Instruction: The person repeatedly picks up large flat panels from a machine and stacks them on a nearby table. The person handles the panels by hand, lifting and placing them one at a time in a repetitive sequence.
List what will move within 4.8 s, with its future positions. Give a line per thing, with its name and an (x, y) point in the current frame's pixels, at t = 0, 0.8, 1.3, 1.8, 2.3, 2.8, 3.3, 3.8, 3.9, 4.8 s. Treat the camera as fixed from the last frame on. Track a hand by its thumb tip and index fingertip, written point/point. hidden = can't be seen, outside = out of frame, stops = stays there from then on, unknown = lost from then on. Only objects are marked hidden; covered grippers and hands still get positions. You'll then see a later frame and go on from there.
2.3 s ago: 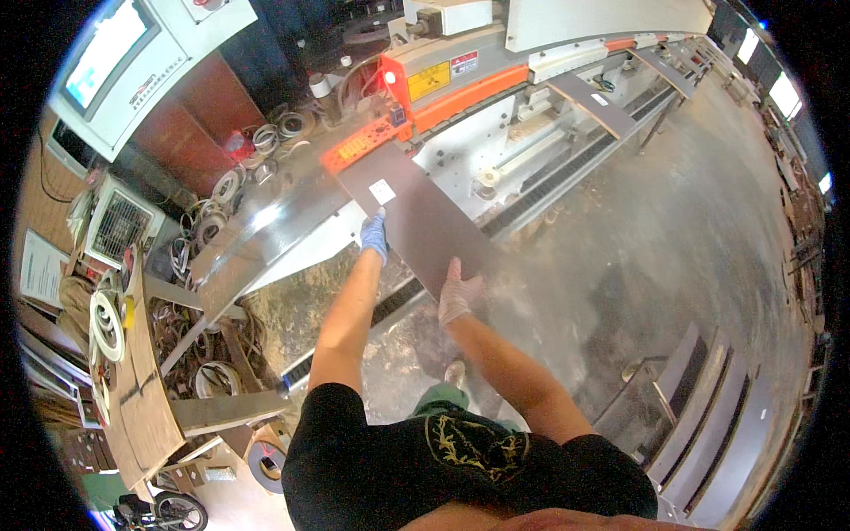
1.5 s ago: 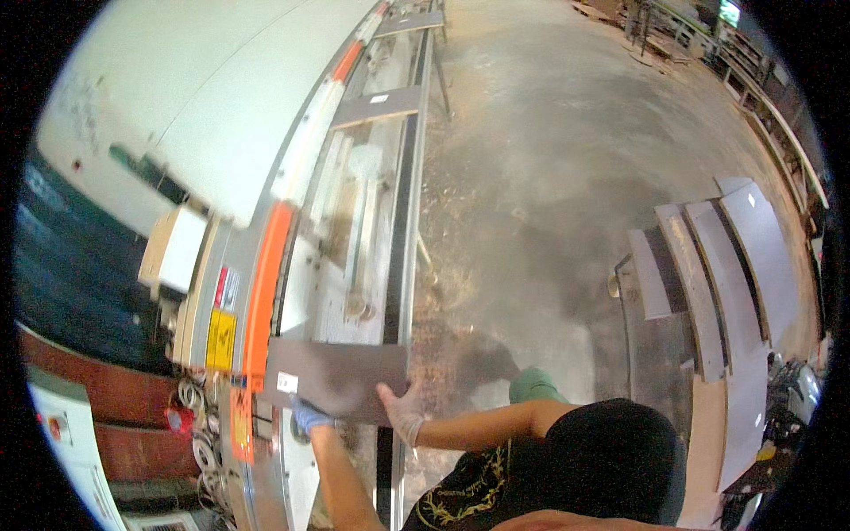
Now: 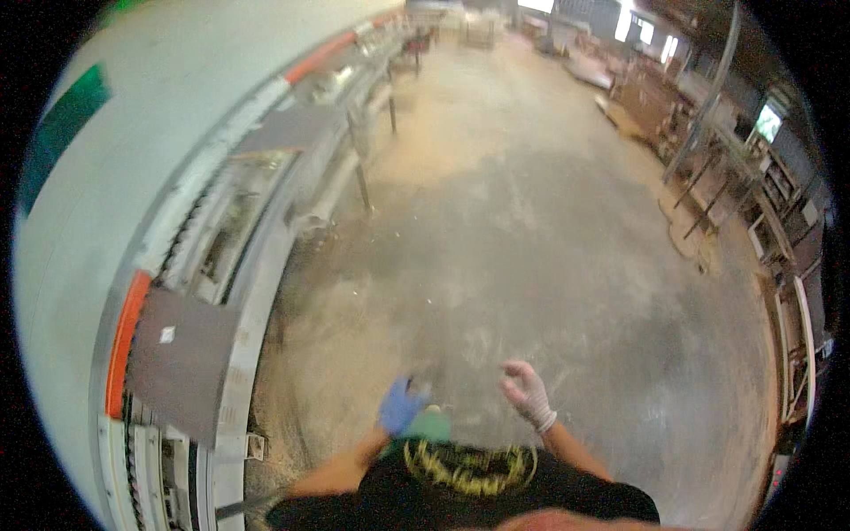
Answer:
large gray panel: hidden hidden outside outside outside outside (450, 9) (438, 2) outside outside
left hand: (427, 393)/(413, 371) (523, 55)/(521, 54) (481, 52)/(477, 53) (453, 74)/(451, 77) (480, 52)/(477, 54) (446, 53)/(445, 56) (429, 37)/(427, 40) (435, 19)/(434, 23) (439, 14)/(438, 18) (452, 7)/(450, 11)
right hand: (506, 380)/(508, 368) (552, 87)/(553, 88) (512, 57)/(512, 57) (500, 36)/(500, 37) (525, 76)/(525, 78) (486, 52)/(485, 54) (481, 45)/(480, 47) (442, 13)/(440, 15) (441, 8)/(439, 10) (438, 2)/(437, 5)

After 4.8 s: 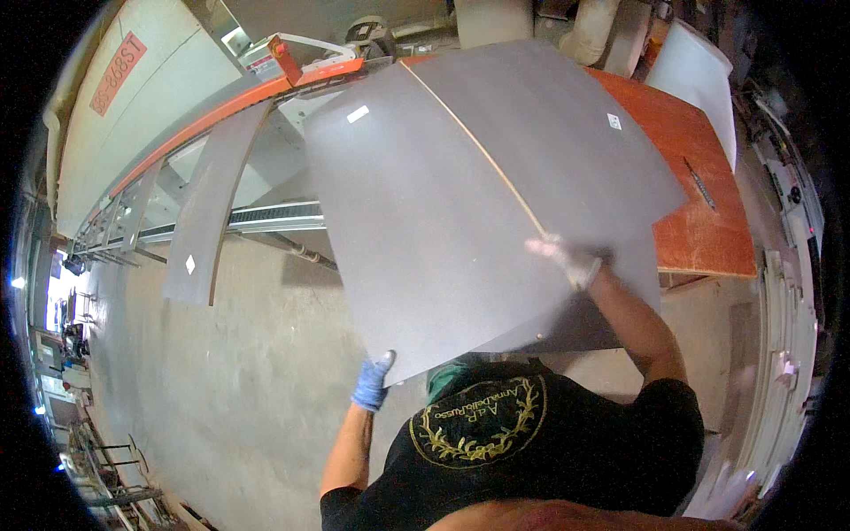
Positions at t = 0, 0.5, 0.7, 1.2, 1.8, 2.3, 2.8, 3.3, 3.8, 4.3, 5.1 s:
large gray panel: (432, 226) (362, 195) (352, 197) (443, 244) (502, 322) outside outside outside outside stops
wide gray panel: (558, 139) (558, 139) (554, 135) (553, 199) (567, 353) (718, 517) hidden hidden hidden hidden hidden
large gray panel with drilled holes: (604, 312) (604, 312) (604, 312) (363, 298) (276, 364) (659, 492) (691, 494) (577, 350) outside stops
long gray panel: (212, 199) (212, 199) (212, 199) (212, 199) (212, 199) (212, 199) (212, 199) (212, 199) (212, 199) outside (432, 515)
left hand: (393, 356)/(393, 345) (407, 326)/(398, 314) (354, 299)/(332, 281) (475, 371)/(476, 364) (510, 424)/(509, 408) outside outside outside outside (424, 326)/(410, 332) outside/(528, 503)
right hand: (531, 247)/(530, 250) (560, 235)/(572, 243) (590, 213)/(611, 205) (605, 247)/(605, 247) (629, 258)/(620, 235) (644, 72)/(620, 57) (565, 5)/(563, 44) (655, 314)/(634, 313) (342, 32)/(366, 93) (371, 159)/(375, 188) (421, 62)/(419, 49)

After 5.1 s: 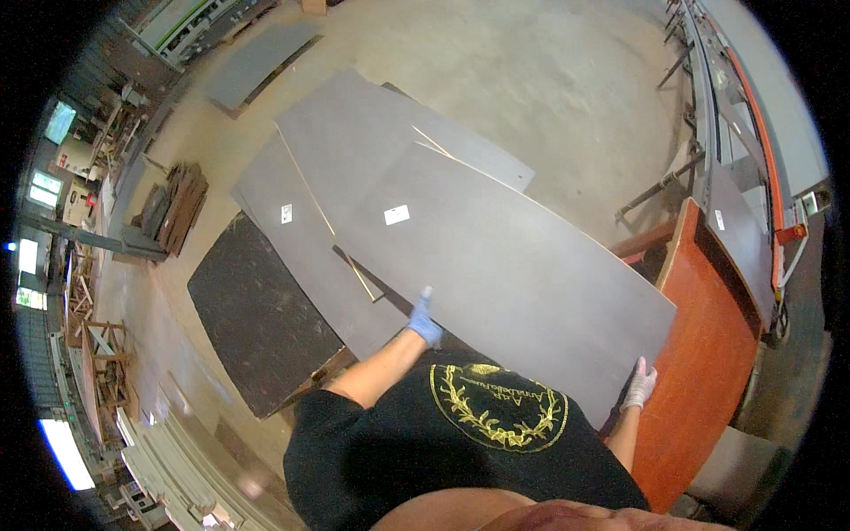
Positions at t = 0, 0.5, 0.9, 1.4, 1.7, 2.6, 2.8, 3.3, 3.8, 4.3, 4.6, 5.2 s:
long gray panel: (511, 272) (425, 199) (353, 193) (353, 193) (353, 193) (353, 193) (353, 193) (353, 193) (353, 193) (353, 193) (353, 193) hidden
long gray panel: (741, 239) (741, 239) (763, 277) (730, 302) (694, 332) (513, 266) (461, 247) (382, 199) (354, 203) stops
medium gray panel: hidden hidden (751, 263) (751, 263) (751, 263) (751, 263) (751, 263) (751, 263) (745, 305) (707, 372) (618, 384) (514, 319)
left hand: (423, 284)/(444, 283) (430, 264)/(412, 240) (469, 297)/(462, 274) (477, 280)/(476, 257) (500, 295)/(500, 273) (420, 242)/(436, 243) (360, 230)/(371, 229) (436, 278)/(421, 250) (411, 290)/(397, 267) (488, 306)/(480, 279) (551, 351)/(547, 351) (446, 268)/(466, 274)
right hand: (642, 359)/(654, 366) (584, 300)/(591, 292) (722, 273)/(711, 269) (699, 296)/(686, 292) (637, 320)/(629, 311) (628, 348)/(619, 348) (584, 312)/(579, 308) (638, 302)/(634, 306) (725, 292)/(712, 289) (637, 372)/(628, 361) (636, 436)/(644, 444) (627, 385)/(624, 376)

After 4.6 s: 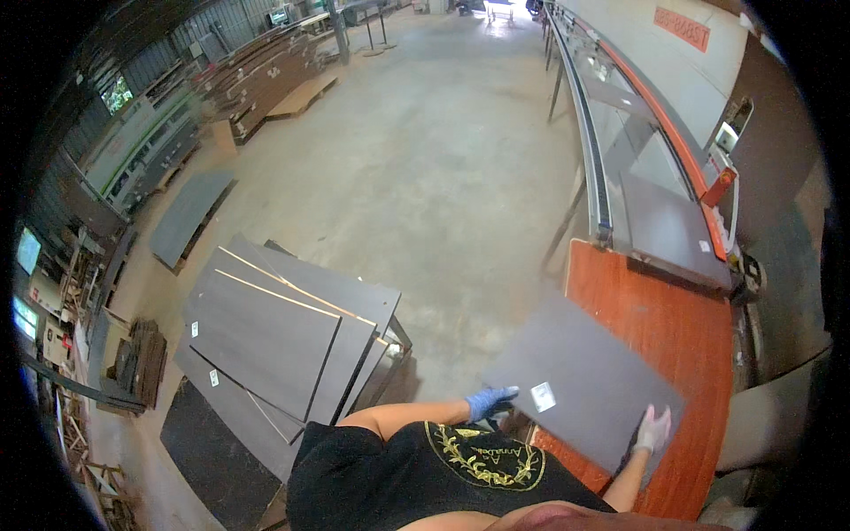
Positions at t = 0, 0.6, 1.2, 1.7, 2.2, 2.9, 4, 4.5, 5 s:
medium gray panel: (584, 378) (435, 379) (342, 353) (316, 391) (316, 391) (316, 391) hidden hidden hidden
medium gray panel: (671, 228) (671, 228) (671, 228) (697, 250) (680, 332) (460, 378) (311, 345) (294, 353) (294, 353)
medium gray panel with drilled holes: (614, 96) (614, 96) (614, 96) (614, 96) (614, 96) (614, 96) (706, 268) (681, 362) (590, 471)
left hand: (513, 390)/(513, 392) (373, 366)/(397, 365) (324, 379)/(320, 371) (399, 379)/(404, 370) (431, 383)/(435, 376) (422, 399)/(431, 395) (381, 398)/(361, 386) (449, 397)/(440, 378) (510, 453)/(510, 452)
right hand: (651, 406)/(665, 405) (605, 373)/(599, 367) (540, 320)/(538, 315) (666, 273)/(657, 277) (632, 385)/(620, 385) (573, 413)/(585, 405) (673, 285)/(665, 287) (636, 404)/(630, 403) (633, 492)/(649, 501)

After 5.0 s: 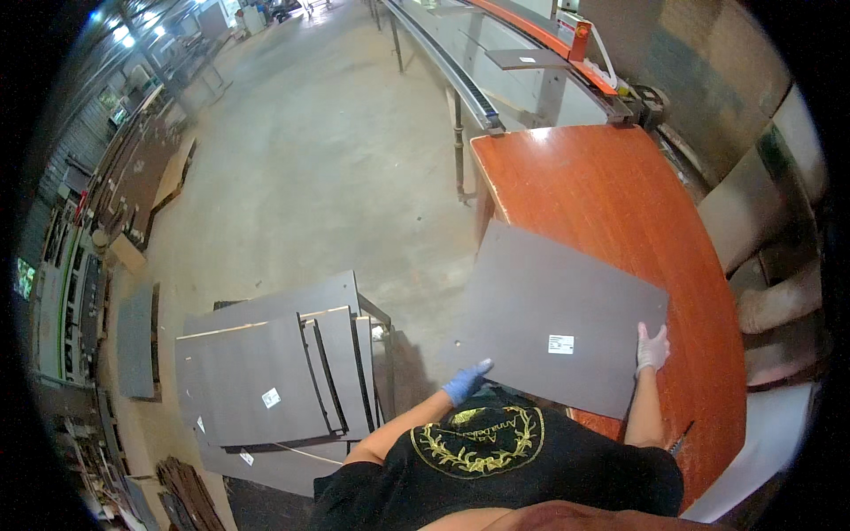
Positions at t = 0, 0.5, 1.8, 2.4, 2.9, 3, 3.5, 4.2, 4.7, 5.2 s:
medium gray panel with drilled holes: (560, 319) (426, 356) (458, 301) stops
narrow gray panel: (527, 58) (527, 58) (527, 58) (574, 31) (604, 49) (614, 106) (619, 149) (584, 90) hidden hidden
narrow gray panel: hidden hidden (547, 15) (547, 15) (547, 15) (576, 37) (607, 69) (612, 166) (606, 266) (532, 408)
left hand: (489, 360)/(491, 360) (351, 420)/(355, 407) (403, 268)/(390, 258) (397, 180)/(391, 175) (514, 70)/(510, 60) (535, 72)/(530, 61) (584, 120)/(583, 130) (587, 215)/(564, 205) (582, 310)/(551, 312) (553, 427)/(537, 437)
right hand: (642, 325)/(666, 324) (554, 314)/(551, 300) (572, 118)/(568, 125) (572, 96)/(569, 100) (617, 149)/(612, 153) (622, 188)/(619, 197) (608, 221)/(608, 229) (636, 218)/(626, 216) (612, 275)/(588, 258) (614, 272)/(601, 271)

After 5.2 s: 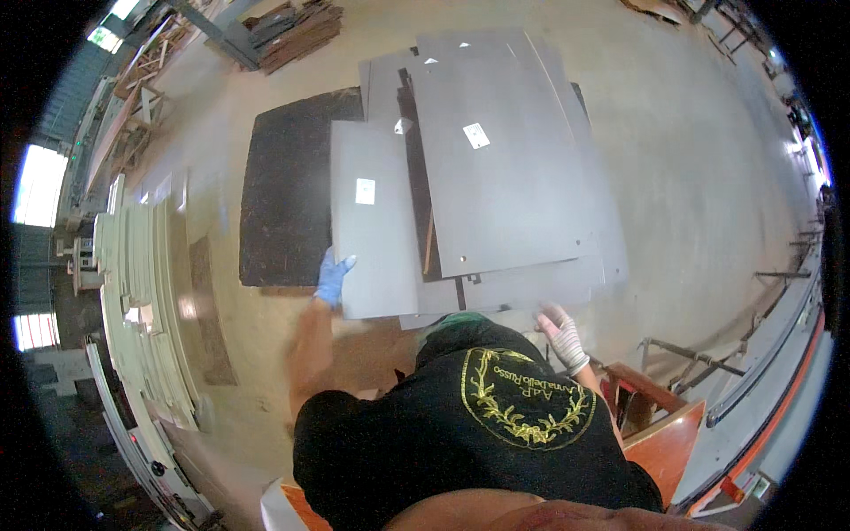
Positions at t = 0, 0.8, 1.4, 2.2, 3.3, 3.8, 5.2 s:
narrow gray panel: (373, 219) (355, 197) (408, 157) hidden hidden hidden hidden
left hand: (354, 257)/(346, 245) (327, 209)/(319, 208) (416, 162)/(387, 151) (567, 141)/(556, 115) (716, 212)/(707, 202) (758, 194)/(751, 189) (792, 195)/(789, 193)
right hand: (539, 316)/(540, 304) (571, 357)/(574, 348) (585, 335)/(589, 328) (723, 397)/(732, 403) (798, 289)/(805, 294) (774, 272)/(771, 278) (802, 238)/(801, 242)

